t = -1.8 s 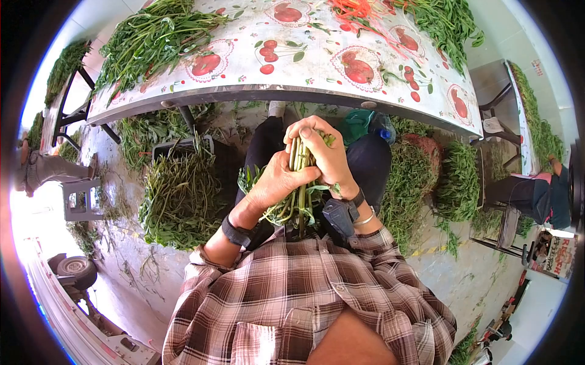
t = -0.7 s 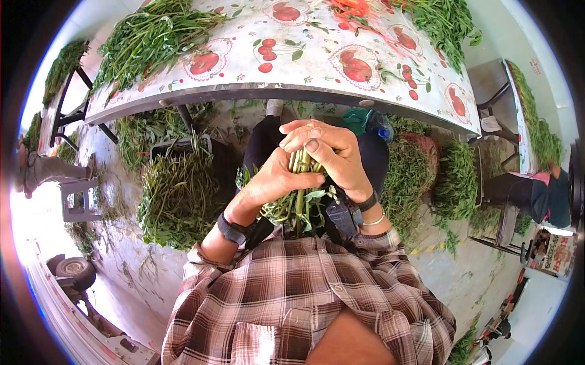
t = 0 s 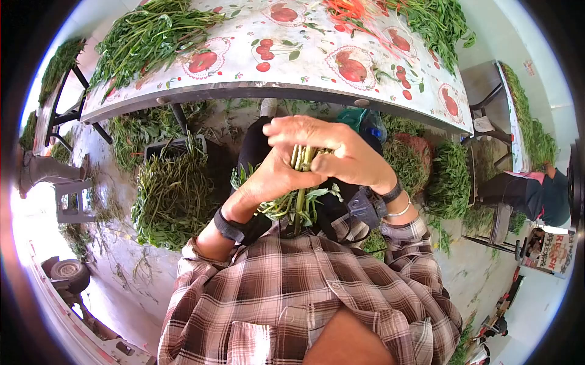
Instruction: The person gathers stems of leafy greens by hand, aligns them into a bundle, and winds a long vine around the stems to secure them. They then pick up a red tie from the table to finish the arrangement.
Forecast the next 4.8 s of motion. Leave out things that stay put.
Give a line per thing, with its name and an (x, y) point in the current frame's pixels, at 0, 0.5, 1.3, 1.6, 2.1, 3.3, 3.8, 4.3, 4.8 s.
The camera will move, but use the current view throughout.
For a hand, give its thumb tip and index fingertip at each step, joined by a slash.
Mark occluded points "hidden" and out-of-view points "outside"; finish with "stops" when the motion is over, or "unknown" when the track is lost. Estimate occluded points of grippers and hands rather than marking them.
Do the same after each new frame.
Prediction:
bundle of leafy green stems: (300, 178) (298, 176) (279, 140) (282, 146) (282, 157) (245, 123) (252, 122) (252, 126) (250, 146)
red plastic tie: hidden hidden hidden hidden hidden (372, 15) outside outside (299, 109)
left hand: (322, 181)/(321, 159) (323, 182)/(319, 170) (302, 138)/(300, 131) (308, 138)/(305, 130) (319, 192)/(318, 149) (246, 119)/(245, 122) (256, 118)/(254, 122) (260, 122)/(259, 122) (269, 145)/(279, 117)
right hand: (319, 171)/(277, 137) (328, 151)/(286, 119) (281, 185)/(279, 115) (281, 182)/(282, 110) (275, 184)/(281, 132) (377, 15)/(375, 14) outside outside (319, 122)/(317, 117)

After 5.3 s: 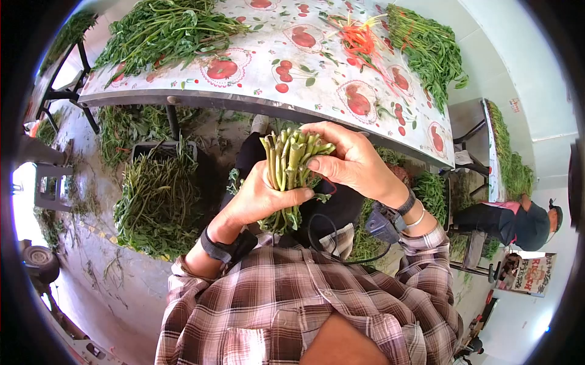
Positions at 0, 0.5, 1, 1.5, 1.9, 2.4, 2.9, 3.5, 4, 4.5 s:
bundle of leafy green stems: (286, 178) (292, 180) (291, 186) (276, 181) (256, 179) (204, 166) (195, 158) (197, 160) (196, 161) (184, 161)
red plastic tie: (331, 185) (331, 194) (331, 202) (310, 165) (289, 162) (301, 29) (318, 17) hidden hidden hidden
left hand: (308, 194)/(309, 163) (316, 191)/(315, 175) (316, 201)/(313, 184) (298, 187)/(300, 174) (276, 180)/(275, 175) (214, 157)/(221, 147) (204, 152)/(210, 146) (205, 154)/(210, 149) (206, 154)/(210, 149) (196, 154)/(199, 151)
right hand: (311, 163)/(300, 137) (301, 183)/(293, 151) (296, 184)/(293, 170) (313, 168)/(305, 145) (311, 156)/(306, 153) (314, 20)/(312, 23) (324, 14)/(324, 15) (332, 13)/(332, 13) outside outside

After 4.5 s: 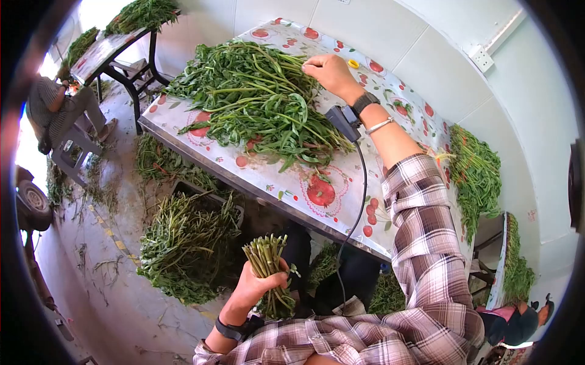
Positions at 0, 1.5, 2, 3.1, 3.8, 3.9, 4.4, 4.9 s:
bundle of leafy green stems: (271, 276) (264, 269) (270, 269) (325, 313) (332, 317) (328, 315) (315, 312) (320, 312)
single long leafy stem: hidden (272, 88) (292, 42) (366, 271) (370, 314) (371, 310) (376, 295) (374, 309)
left hand: (286, 276)/(286, 270) (278, 267)/(277, 261) (285, 268)/(283, 261) (345, 316)/(344, 307) (355, 316)/(352, 307) (348, 312)/(344, 305) (333, 307)/(328, 298) (337, 308)/(333, 299)
right hand: (303, 68)/(306, 68) (287, 91)/(293, 87) (313, 50)/(313, 57) (387, 281)/(391, 287) (378, 325)/(373, 327) (386, 315)/(375, 316) (421, 295)/(395, 289) (381, 306)/(373, 304)

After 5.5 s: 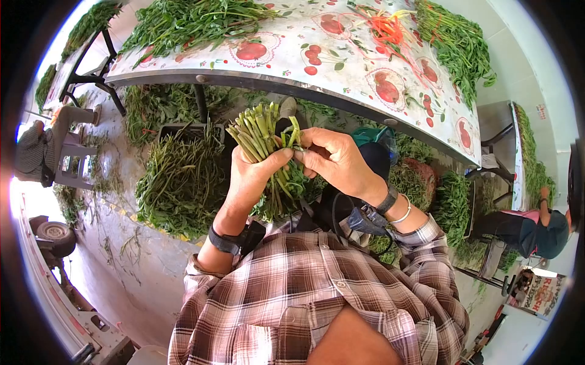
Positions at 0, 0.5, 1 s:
right hand: (303, 157)/(293, 148) (299, 150)/(304, 149) (297, 160)/(310, 157)

